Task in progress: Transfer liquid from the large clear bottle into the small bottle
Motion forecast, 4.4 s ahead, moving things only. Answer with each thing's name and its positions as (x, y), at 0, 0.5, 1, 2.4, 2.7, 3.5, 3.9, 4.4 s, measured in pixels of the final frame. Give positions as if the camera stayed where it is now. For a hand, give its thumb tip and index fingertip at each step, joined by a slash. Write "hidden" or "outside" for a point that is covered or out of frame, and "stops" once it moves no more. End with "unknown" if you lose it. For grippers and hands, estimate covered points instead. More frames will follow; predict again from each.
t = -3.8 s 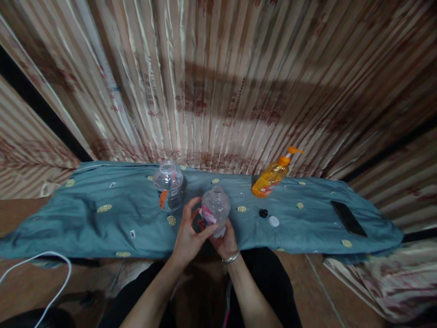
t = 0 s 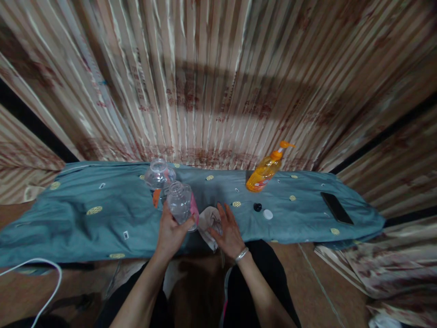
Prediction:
small clear bottle with pink label: hidden (202, 204) (208, 208) (211, 210) stops
white tissue: (209, 224) (217, 234) stops
black bottle cap: (257, 207) (257, 206) (244, 199) (204, 202) stops
right hand: (209, 229)/(216, 205) (253, 212)/(255, 198) (241, 204)/(237, 197) (208, 205)/(215, 197) (209, 205)/(214, 197) (216, 201)/(211, 200) (209, 206)/(217, 197) (208, 208)/(211, 196)

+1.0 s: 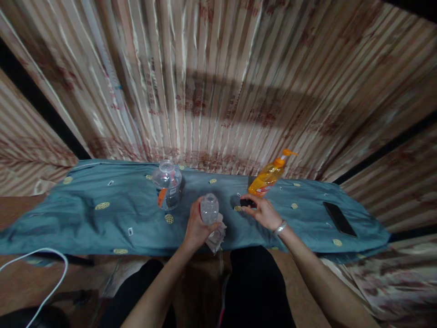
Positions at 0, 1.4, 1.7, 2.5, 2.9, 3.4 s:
black bottle cap: (246, 202) (210, 200) stops
left hand: (219, 222)/(205, 198) (217, 217)/(212, 203) stops
right hand: (243, 208)/(238, 201) (210, 206)/(218, 199) (212, 207)/(217, 199) (218, 203)/(214, 202) (212, 207)/(219, 199) (211, 209)/(214, 198)

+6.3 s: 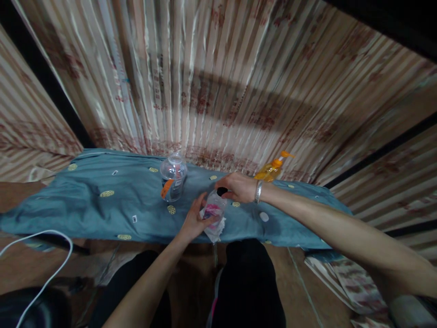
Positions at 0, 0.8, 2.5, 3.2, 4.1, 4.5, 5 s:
small clear bottle with pink label: (214, 207) (208, 209) (200, 198) (202, 199) (200, 200) (202, 203) (197, 199)
white tissue: (216, 230) hidden (213, 194) (205, 196) (211, 187) (212, 198) (214, 212)
black bottle cap: (221, 191) (208, 192) (208, 181) (211, 182) (207, 183) (203, 185) (192, 178)
left hand: (217, 216)/(209, 194) (211, 214)/(206, 200) (200, 211)/(198, 191) (200, 212)/(200, 193) (202, 212)/(199, 192) (206, 211)/(197, 191) (202, 202)/(191, 188)

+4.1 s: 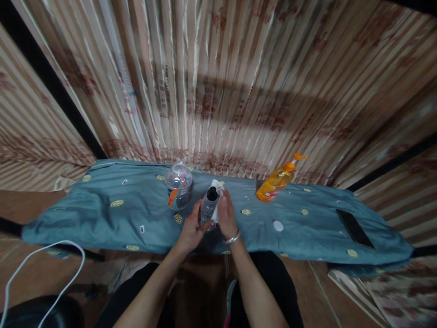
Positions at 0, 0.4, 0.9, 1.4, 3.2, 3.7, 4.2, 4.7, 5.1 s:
small clear bottle with pink label: (208, 209) (210, 211) (204, 210) (195, 216) (260, 204) (285, 192) (279, 204) (273, 216) (273, 216)
white tissue: (218, 195) (220, 207) (222, 222) (224, 235) (222, 229) stops
black bottle cap: (212, 193) (208, 196) (196, 191) (191, 197) (262, 195) (293, 188) stops
white bottle cap: (278, 226) (278, 226) (278, 226) (278, 226) (278, 226) hidden hidden hidden (256, 225)
left hand: (210, 221)/(206, 200) (214, 221)/(204, 199) (209, 212)/(197, 196) (205, 216)/(194, 197) (254, 222)/(242, 199) (267, 238)/(266, 219) (269, 235)/(266, 223) (255, 233)/(253, 220) (194, 207)/(179, 190)

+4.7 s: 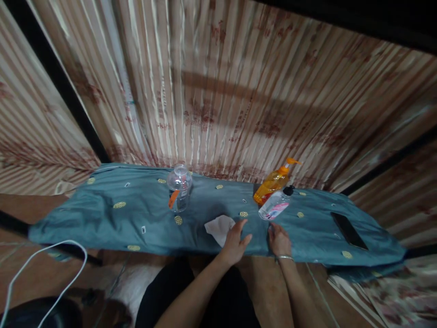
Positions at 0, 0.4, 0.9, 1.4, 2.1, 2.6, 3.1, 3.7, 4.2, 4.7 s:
large clear bottle with orange label: (180, 189) (180, 189) (183, 183) (196, 200) (197, 202) (197, 201) stops
white bottle cap: hidden (254, 226) (184, 166) (196, 185) (197, 189) (196, 188) (195, 188) (194, 187) (193, 186) (198, 184)
left hand: (252, 234)/(250, 222) (194, 208)/(181, 192) (191, 194)/(172, 178) (201, 211)/(191, 193) stops
right hand: (269, 229)/(268, 225) (250, 227)/(252, 222) (186, 175)/(182, 164) (202, 191)/(191, 184) (206, 192)/(193, 190) (205, 190)/(193, 191) (194, 192)/(200, 185) (194, 196)/(192, 183) (196, 193)/(195, 188) (198, 188)/(197, 173)

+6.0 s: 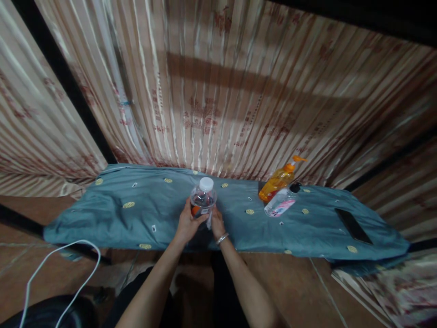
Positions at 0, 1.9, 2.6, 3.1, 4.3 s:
white tissue: (210, 217) (218, 193) (216, 188) (223, 192) hidden
white bottle cap: (206, 184) (206, 185) (204, 184) (213, 178) (179, 165)
left hand: (209, 212)/(199, 196) (210, 210)/(199, 194) (210, 210)/(200, 196) (211, 211)/(197, 190) (201, 203)/(186, 191)
right hand: (215, 199)/(205, 200) (214, 202)/(215, 184) (212, 199)/(214, 181) (209, 204)/(222, 184) unknown

